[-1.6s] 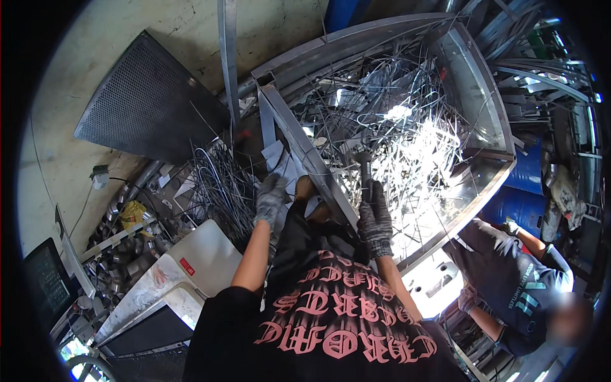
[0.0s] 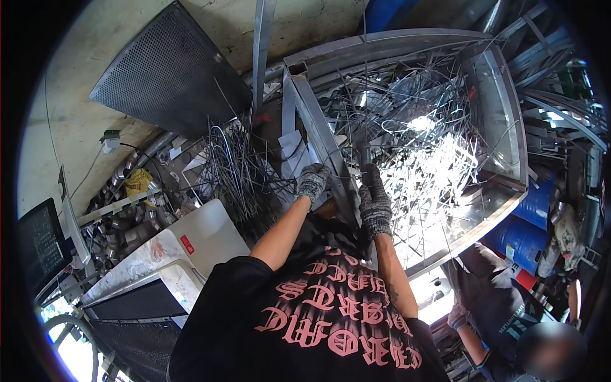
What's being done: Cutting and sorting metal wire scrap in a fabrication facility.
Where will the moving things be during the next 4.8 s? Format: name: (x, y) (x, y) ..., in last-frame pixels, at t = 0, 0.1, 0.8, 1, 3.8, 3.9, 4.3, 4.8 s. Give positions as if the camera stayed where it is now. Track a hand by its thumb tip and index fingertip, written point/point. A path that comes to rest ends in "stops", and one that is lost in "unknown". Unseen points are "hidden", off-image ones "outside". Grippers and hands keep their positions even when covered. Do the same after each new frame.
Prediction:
black plasma cutting torch: (365, 162) (369, 164) (371, 166) (384, 173) (423, 220) (426, 224) (440, 250) (422, 261)
long thin metal strip: (366, 57) (366, 57) (366, 57) (366, 57) (366, 57) (366, 57) (366, 57) (372, 20)
left hand: (328, 170)/(326, 171) (327, 168)/(326, 173) (328, 167)/(328, 172) (322, 166)/(324, 169) (290, 233)/(288, 230) (294, 233)/(294, 233) (315, 125)/(314, 122) (351, 19)/(344, 18)
right hand: (365, 189)/(375, 169) (365, 189)/(375, 168) (367, 192)/(377, 170) (380, 199)/(395, 182) (419, 245)/(423, 238) (416, 248)/(439, 234) (421, 267)/(443, 261) (408, 274)/(422, 265)

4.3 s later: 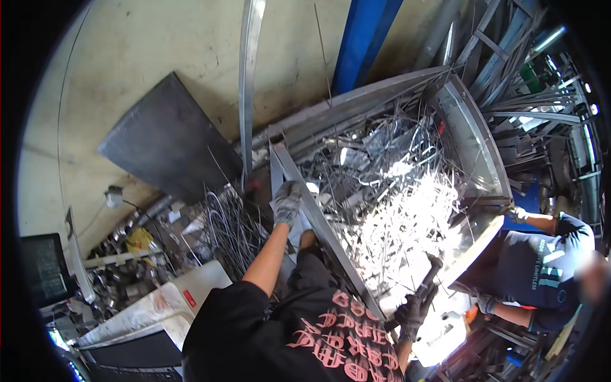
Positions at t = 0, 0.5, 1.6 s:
black plasma cutting torch: (429, 278) (412, 292) (344, 246)
long thin metal strip: (326, 69) (340, 81) (309, 116)
left hand: (295, 185)/(295, 183) (318, 84)/(313, 85) (271, 14)/(289, 38)
right hand: (412, 298)/(434, 288) (399, 306)/(413, 296) (344, 258)/(349, 247)

